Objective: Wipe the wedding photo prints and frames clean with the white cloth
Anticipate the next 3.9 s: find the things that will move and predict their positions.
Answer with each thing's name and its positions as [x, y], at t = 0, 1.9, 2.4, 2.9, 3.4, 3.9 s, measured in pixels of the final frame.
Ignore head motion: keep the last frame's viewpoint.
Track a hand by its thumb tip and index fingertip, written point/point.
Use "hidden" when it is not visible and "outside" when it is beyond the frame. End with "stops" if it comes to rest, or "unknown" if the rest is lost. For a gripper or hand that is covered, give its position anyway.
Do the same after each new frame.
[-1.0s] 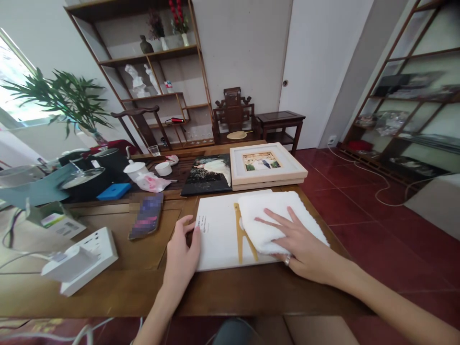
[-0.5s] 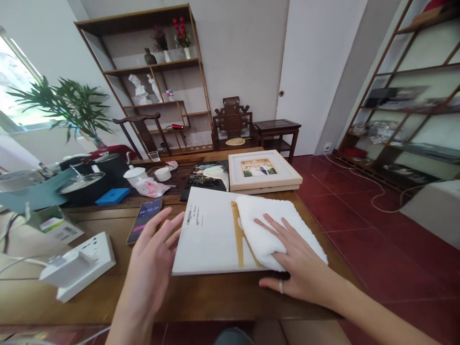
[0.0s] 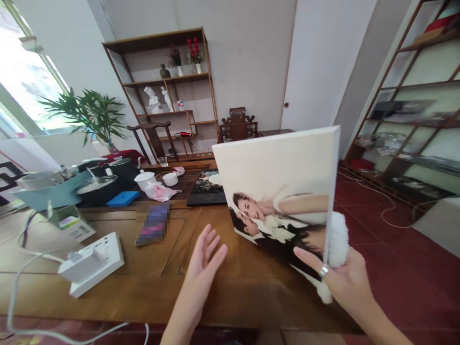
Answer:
white cloth: [336, 241] hidden [292, 225] [297, 226] [296, 225] [291, 233]
white wedding portrait print: [280, 206] hidden hidden [202, 233] [207, 232] [189, 183]

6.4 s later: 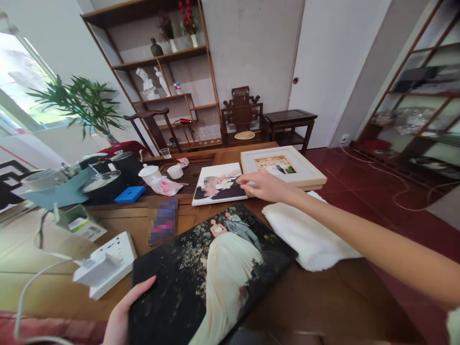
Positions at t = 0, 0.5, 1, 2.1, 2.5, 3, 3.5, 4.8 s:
white cloth: [313, 233] [327, 231] [316, 233] [325, 239] [324, 231] [329, 239] [332, 242] [310, 237]
dark wedding photo print: [212, 273] [230, 262] [245, 240] [249, 238] [251, 231] [254, 238] [258, 244] [268, 245]
left hand: [156, 285]/[151, 270] [190, 247]/[190, 244] [212, 217]/[209, 222] [219, 221]/[206, 221] [217, 221]/[207, 220] [223, 231]/[211, 217] [227, 239]/[217, 225] [232, 235]/[212, 222]
right hand: [242, 187]/[234, 185] [290, 219]/[288, 208] [287, 211]/[289, 208] [295, 217]/[294, 211] [293, 215]/[291, 202] [309, 241]/[307, 231] [336, 268]/[315, 243] [330, 270]/[304, 265]

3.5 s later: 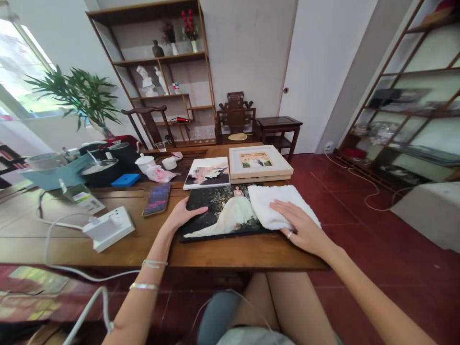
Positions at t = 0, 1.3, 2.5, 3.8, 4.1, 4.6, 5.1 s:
white cloth: [282, 207] [270, 207] [271, 193] [271, 218] [265, 189] [278, 229] [267, 196]
left hand: [208, 208]/[202, 201] [213, 207]/[198, 199] [208, 207]/[211, 200] stops
right hand: [284, 226]/[270, 208] [281, 228]/[264, 226] [275, 212]/[259, 208] [282, 239]/[262, 239] [268, 206]/[253, 201] [275, 253]/[270, 255] [268, 214]/[254, 212]

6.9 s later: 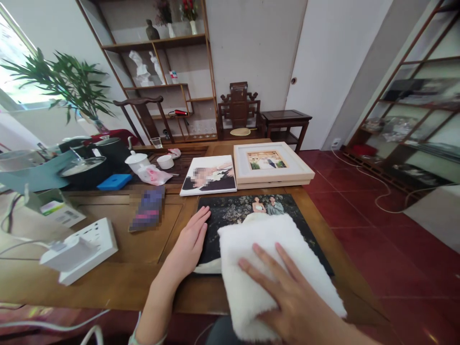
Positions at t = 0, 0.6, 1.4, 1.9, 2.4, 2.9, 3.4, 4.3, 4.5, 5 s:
white cloth: [275, 270] [273, 214] [262, 219] [250, 221] [237, 238] [303, 247] [222, 199] [302, 257] [293, 245] [283, 209]
left hand: [207, 224]/[213, 212] [207, 224]/[214, 213] [207, 224]/[214, 213] [207, 224]/[213, 214] [199, 218]/[204, 204] [212, 227]/[215, 213] [212, 229]/[220, 220] [213, 227]/[219, 219] [214, 227]/[219, 219] [210, 224]/[217, 214]
right hand: [266, 317]/[253, 314] [268, 241]/[250, 232] [251, 247]/[236, 237] [238, 252]/[224, 240] [220, 286]/[212, 273] [305, 286]/[290, 281] [203, 211]/[203, 209] [307, 302]/[290, 299] [308, 287]/[280, 278] [291, 237]/[268, 231]

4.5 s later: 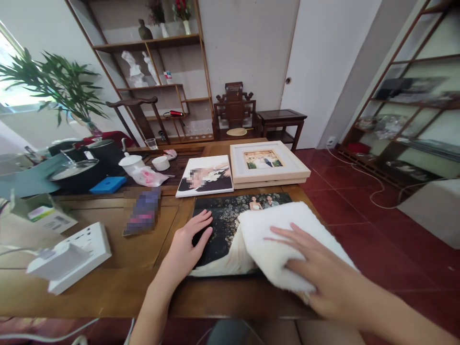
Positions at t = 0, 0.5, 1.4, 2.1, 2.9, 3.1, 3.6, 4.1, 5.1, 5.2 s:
white cloth: [291, 244] [280, 208] [277, 212] [281, 200] [277, 201] [277, 220] [268, 210] [266, 273] [252, 234] [249, 214]
right hand: [307, 286]/[279, 279] [289, 236]/[266, 231] [286, 241]/[262, 234] [280, 221]/[262, 213] [277, 222]/[259, 216] [278, 251]/[258, 244] [269, 237]/[249, 231] [257, 341]/[246, 324] [240, 275]/[225, 262] [238, 243]/[223, 230]

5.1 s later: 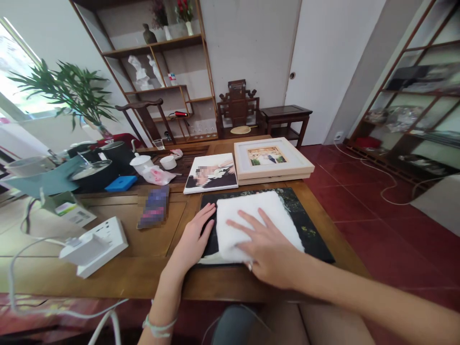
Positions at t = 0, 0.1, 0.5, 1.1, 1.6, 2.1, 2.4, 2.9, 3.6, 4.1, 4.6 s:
white cloth: [255, 225] [253, 207] [255, 230] [252, 229] [271, 218] [233, 193] [284, 193] [302, 258] [285, 212] [275, 216] [283, 240]
right hand: [245, 262]/[230, 251] [242, 234]/[228, 223] [238, 269]/[228, 258] [241, 262]/[227, 254] [259, 242]/[247, 235] [216, 205]/[212, 197] [276, 205]/[269, 197] [315, 309]/[292, 308] [282, 240]/[271, 236] [272, 241]/[261, 234] [281, 281]/[262, 272]

